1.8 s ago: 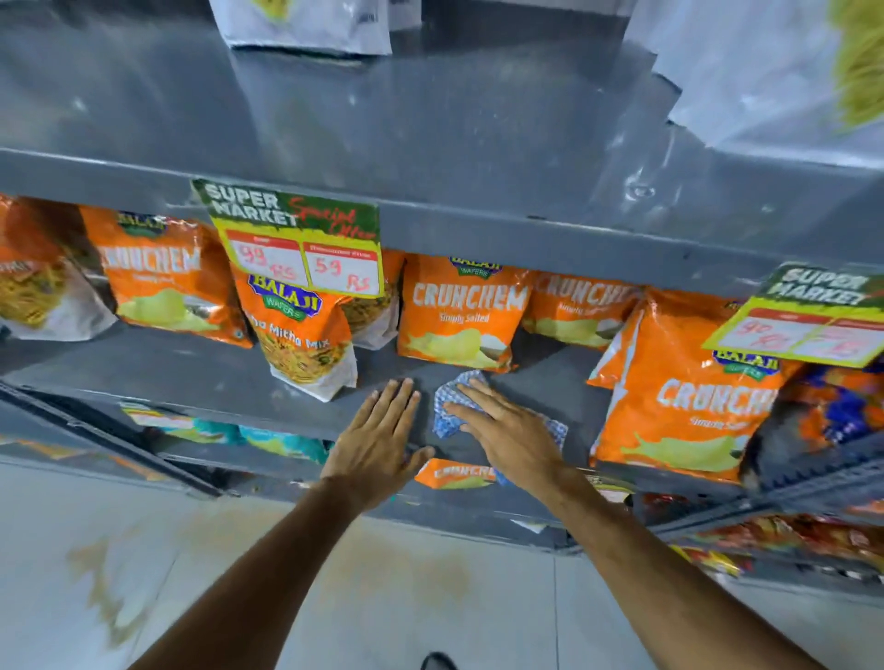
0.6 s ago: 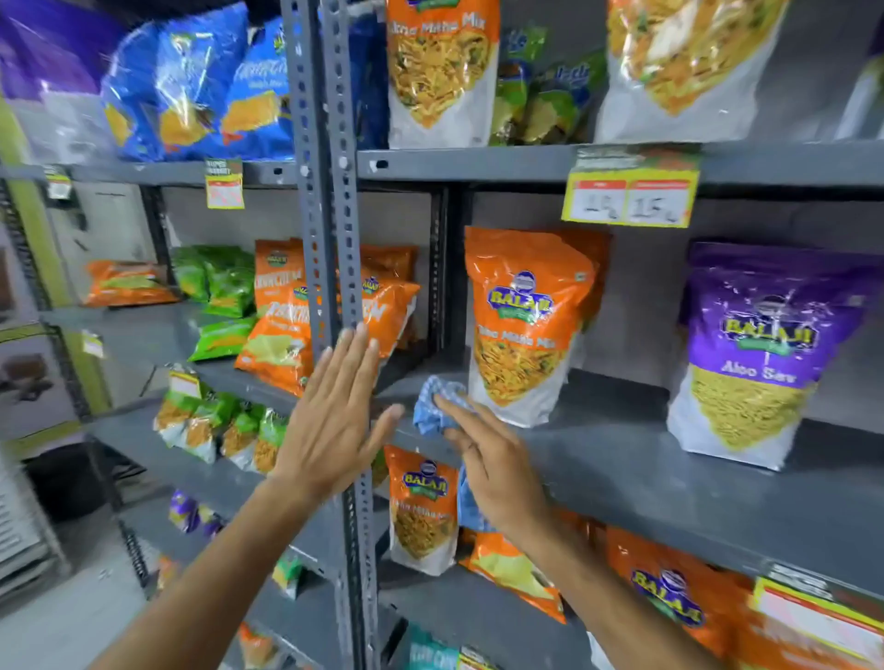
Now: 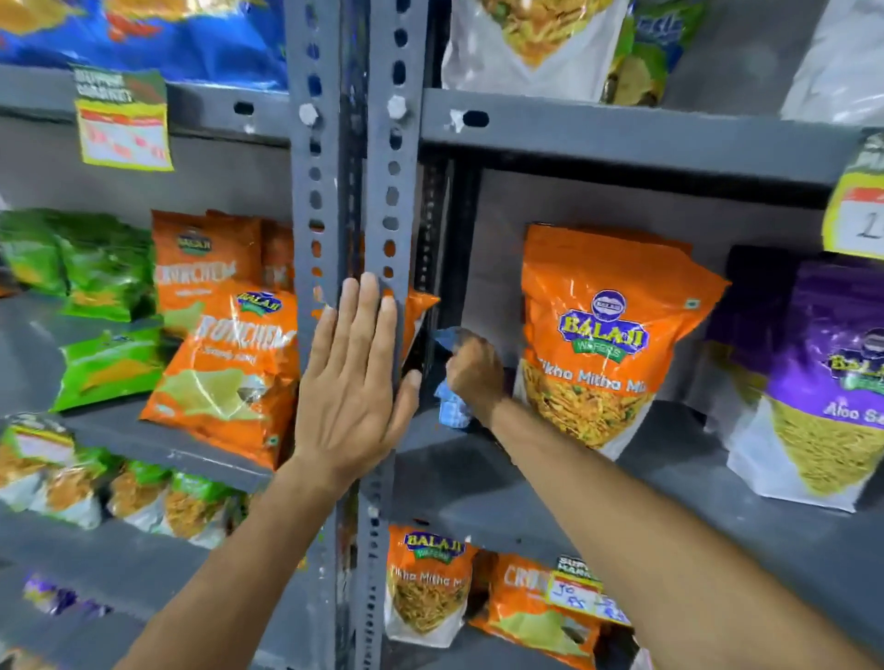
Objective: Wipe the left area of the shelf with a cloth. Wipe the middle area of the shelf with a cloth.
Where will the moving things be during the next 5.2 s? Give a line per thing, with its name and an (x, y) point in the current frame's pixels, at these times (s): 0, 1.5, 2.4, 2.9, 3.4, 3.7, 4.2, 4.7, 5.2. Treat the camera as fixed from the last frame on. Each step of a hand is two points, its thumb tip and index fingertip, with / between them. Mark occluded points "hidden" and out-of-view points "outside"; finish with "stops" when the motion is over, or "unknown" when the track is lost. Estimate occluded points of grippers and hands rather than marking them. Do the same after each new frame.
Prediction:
blue checkered cloth: (453, 398) (456, 404) (470, 466) (498, 499) (537, 578) (479, 492) (485, 470) (552, 490) (658, 546)
left hand: (409, 361)/(378, 293) (407, 366)/(378, 296) (404, 364)/(375, 296) (404, 361)/(375, 295) (402, 362)/(375, 294) (403, 362)/(373, 293) (402, 363)/(374, 294) (401, 371)/(381, 305) (487, 484)/(467, 439)
right hand: (458, 359)/(455, 352) (447, 361)/(434, 359) (442, 425)/(413, 423) (474, 449)/(436, 426) (492, 503)/(454, 491) (461, 462)/(448, 432) (466, 420)/(477, 404) (497, 445)/(484, 427) (583, 492)/(566, 473)

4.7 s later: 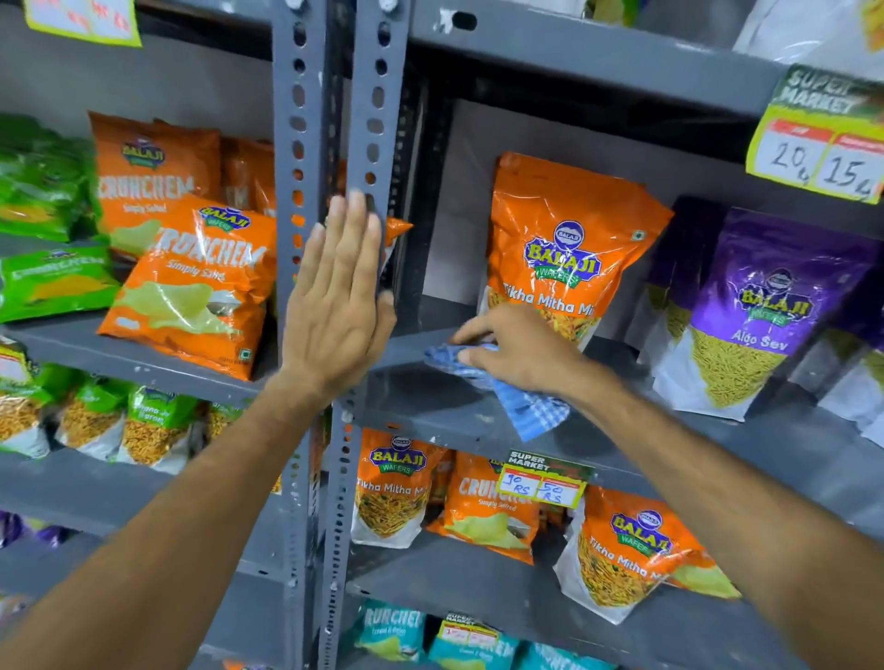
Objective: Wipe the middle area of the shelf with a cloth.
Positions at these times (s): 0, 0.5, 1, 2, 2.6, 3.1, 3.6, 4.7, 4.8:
blue checkered cloth: (508, 394) (592, 437) (585, 413) (639, 448) (617, 401) (631, 423) (667, 437) (707, 448) (681, 453)
left hand: (377, 282)/(362, 212) (451, 394)/(433, 359) stops
right hand: (462, 356)/(451, 341) (534, 397)/(520, 382) (531, 373)/(516, 354) (605, 417)/(580, 407) (577, 358)/(557, 343) (621, 405)/(594, 394) (643, 409)/(618, 392) (675, 420)/(649, 407) (665, 429)/(637, 411)

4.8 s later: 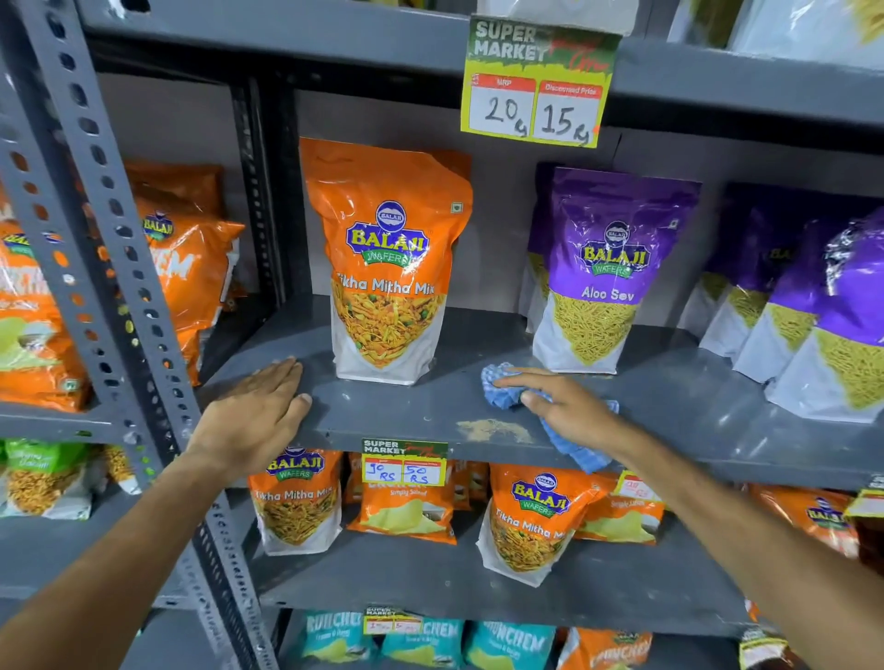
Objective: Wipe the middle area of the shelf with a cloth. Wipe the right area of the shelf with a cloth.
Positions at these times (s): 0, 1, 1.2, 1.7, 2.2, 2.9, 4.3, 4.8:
blue checkered cloth: (541, 414) (483, 453) (506, 394) (489, 359) (484, 450) (619, 490) (671, 377) (688, 409)
left hand: (301, 393)/(292, 362) (302, 393)/(292, 362) (302, 393)/(292, 360) (302, 391)/(293, 360) (304, 396)/(296, 365) (535, 394)/(523, 356) (555, 409)/(520, 379) (543, 405)/(516, 369)
right hand: (526, 394)/(498, 380) (465, 429)/(435, 412) (496, 355)/(474, 335) (471, 325)/(462, 314) (472, 438)/(438, 430) (598, 456)/(563, 453) (650, 352)/(623, 343) (663, 382)/(635, 374)

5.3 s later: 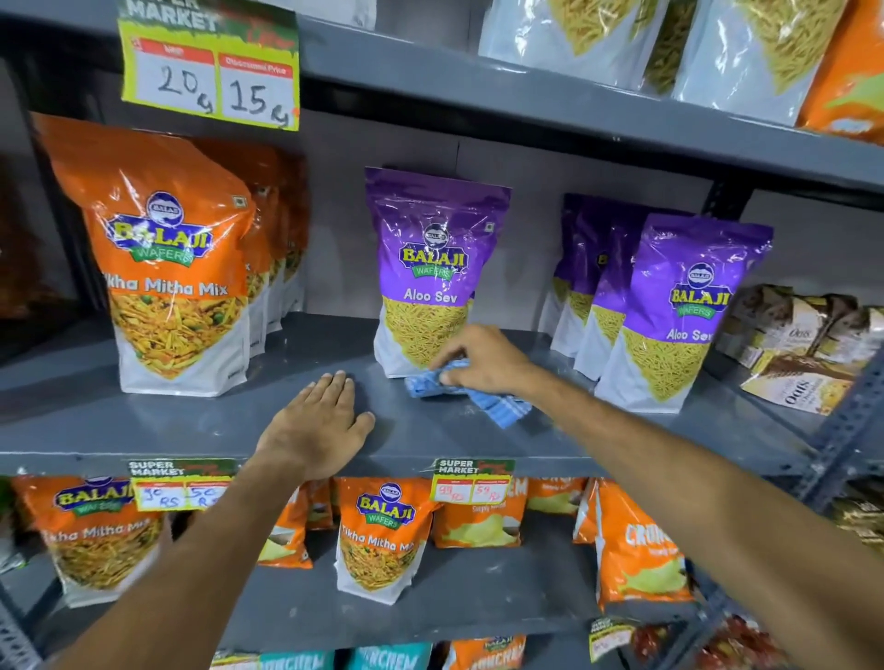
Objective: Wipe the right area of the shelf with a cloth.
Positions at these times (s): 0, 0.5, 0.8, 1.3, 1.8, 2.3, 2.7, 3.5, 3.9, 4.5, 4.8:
blue checkered cloth: (472, 395) (527, 396) (551, 422) (494, 456) (444, 434) (526, 412) (436, 467) (754, 454) (678, 381) (706, 391) (726, 420)
left hand: (367, 410)/(349, 373) (362, 413)/(350, 378) (364, 411)/(349, 379) (359, 414)/(352, 385) (357, 415)/(351, 387) (362, 413)/(348, 376) (365, 424)/(357, 386) (572, 411)/(541, 381) (570, 414)/(537, 381) (570, 416)/(540, 383) (577, 416)/(546, 386)
right hand: (445, 379)/(435, 366) (510, 381)/(502, 365) (528, 385)/(509, 372) (463, 426)/(440, 412) (430, 433)/(415, 410) (504, 395)/(500, 380) (409, 471)/(393, 448) (745, 406)/(731, 394) (661, 343)/(645, 342) (667, 354)/(650, 352) (713, 398)/(683, 381)

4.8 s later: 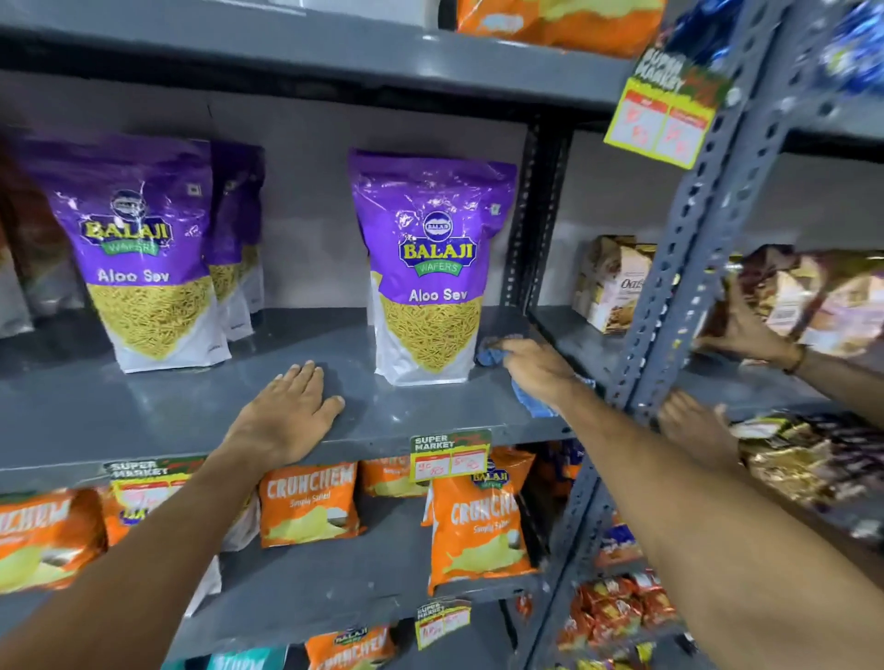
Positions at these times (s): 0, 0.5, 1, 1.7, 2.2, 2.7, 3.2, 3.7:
blue checkered cloth: (525, 384) (547, 410) (470, 417) (316, 462) (276, 414) (254, 495) (330, 581) (335, 586)
left hand: (332, 396)/(316, 365) (333, 394)/(314, 363) (332, 395)/(314, 363) (228, 425)/(208, 389) (178, 433)/(155, 399) (183, 575)/(171, 501) (272, 626)/(254, 580) (288, 614)/(265, 584)
right hand: (508, 361)/(486, 346) (535, 375)/(518, 356) (452, 401)/(455, 385) (279, 414)/(279, 413) (224, 391)/(217, 377) (271, 503)/(204, 493) (318, 594)/(293, 573) (314, 602)/(306, 576)

